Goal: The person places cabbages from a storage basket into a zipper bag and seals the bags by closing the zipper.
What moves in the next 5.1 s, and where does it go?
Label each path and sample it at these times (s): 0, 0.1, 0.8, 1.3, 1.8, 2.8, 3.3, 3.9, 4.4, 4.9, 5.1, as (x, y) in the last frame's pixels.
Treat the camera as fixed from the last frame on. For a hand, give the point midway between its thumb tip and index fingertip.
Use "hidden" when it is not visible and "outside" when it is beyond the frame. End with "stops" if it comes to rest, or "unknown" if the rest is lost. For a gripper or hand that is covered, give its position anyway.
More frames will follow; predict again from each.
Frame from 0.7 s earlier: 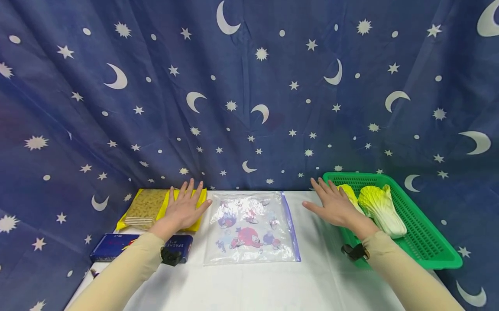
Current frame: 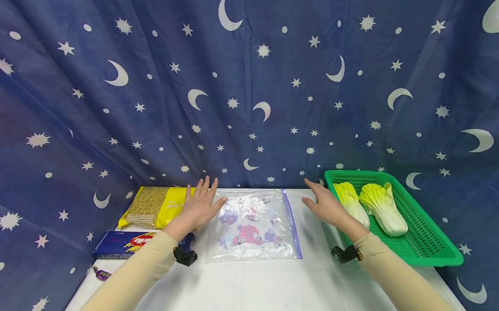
left hand: (221, 189) (224, 191) (248, 203) (264, 214) (278, 222) (289, 220) (285, 220) (277, 220) (278, 220) (272, 221) (268, 219)
right hand: (303, 188) (302, 190) (300, 201) (300, 209) (302, 217) (307, 222) (304, 220) (289, 213) stops

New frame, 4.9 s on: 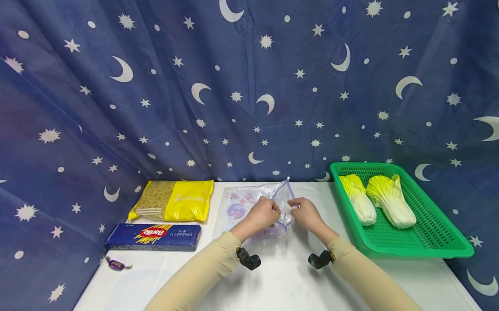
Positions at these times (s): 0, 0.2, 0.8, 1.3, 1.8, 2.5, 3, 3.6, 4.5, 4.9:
clear zipper bag with purple seal: (256, 214) (258, 213) (258, 213) (259, 212) (260, 204) (265, 207) (262, 209) stops
left hand: (277, 214) (273, 212) (262, 198) (259, 204) (256, 197) (252, 196) (257, 196) (252, 195) (258, 193) (261, 194)
right hand: (291, 207) (290, 205) (291, 197) (291, 192) (282, 201) (288, 203) (288, 196) (285, 201) (288, 199) (297, 198)

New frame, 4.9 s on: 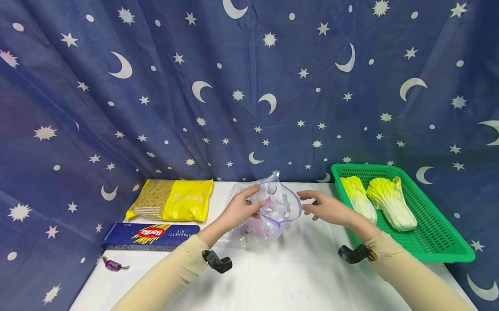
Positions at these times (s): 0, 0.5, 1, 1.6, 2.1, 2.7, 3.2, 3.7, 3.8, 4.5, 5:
slim napa cabbage: (359, 199) (359, 199) (359, 199) (359, 199) (359, 199) (359, 199) (359, 201) (359, 201) (359, 201) (368, 188) (363, 175)
right hand: (298, 200) (344, 175) (363, 179) (365, 189) (364, 193) (361, 198) (361, 199) (361, 197) (361, 197) (371, 183) (367, 172)

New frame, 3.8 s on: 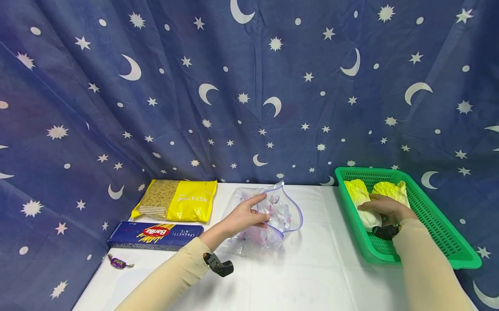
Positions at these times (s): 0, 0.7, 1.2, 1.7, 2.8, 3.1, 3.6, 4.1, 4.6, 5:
slim napa cabbage: (363, 204) (372, 191) (367, 178) (345, 179) (305, 195) (302, 197) (297, 202) (298, 208) (297, 215) (297, 218)
right hand: (365, 201) (375, 187) (371, 175) (350, 175) (310, 193) (305, 196) (299, 202) (300, 211) (298, 219) (298, 221)

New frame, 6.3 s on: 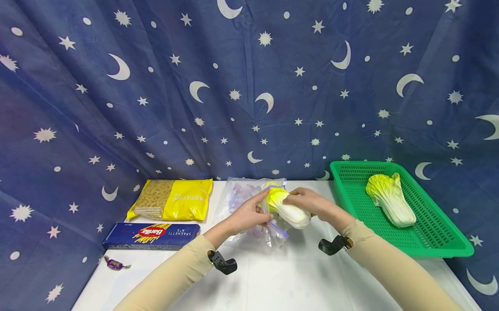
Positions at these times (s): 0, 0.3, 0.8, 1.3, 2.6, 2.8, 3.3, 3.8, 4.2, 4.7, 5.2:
slim napa cabbage: (287, 207) (286, 210) (286, 210) (280, 206) (280, 203) (281, 203) (275, 202) (273, 202) stops
left hand: (271, 203) (271, 203) (271, 206) (272, 210) (279, 209) (277, 207) (270, 203) (267, 202) (268, 202) (264, 199) (257, 199)
right hand: (285, 200) (285, 204) (290, 206) (286, 203) (285, 203) (285, 203) (294, 200) (297, 208) (291, 210) (291, 205) (290, 201)

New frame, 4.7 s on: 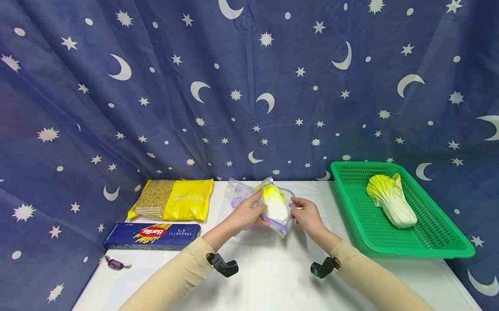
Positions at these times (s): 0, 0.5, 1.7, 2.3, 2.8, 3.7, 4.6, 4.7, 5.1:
clear zipper bag with purple seal: (260, 206) (263, 206) (265, 191) (266, 187) (273, 183) stops
slim napa cabbage: (274, 203) (272, 203) (269, 183) (270, 177) (273, 172) (273, 176) (273, 183) stops
left hand: (264, 199) (257, 199) (253, 172) (255, 164) (256, 157) (257, 152) stops
right hand: (292, 205) (290, 201) (290, 173) (291, 164) (293, 154) stops

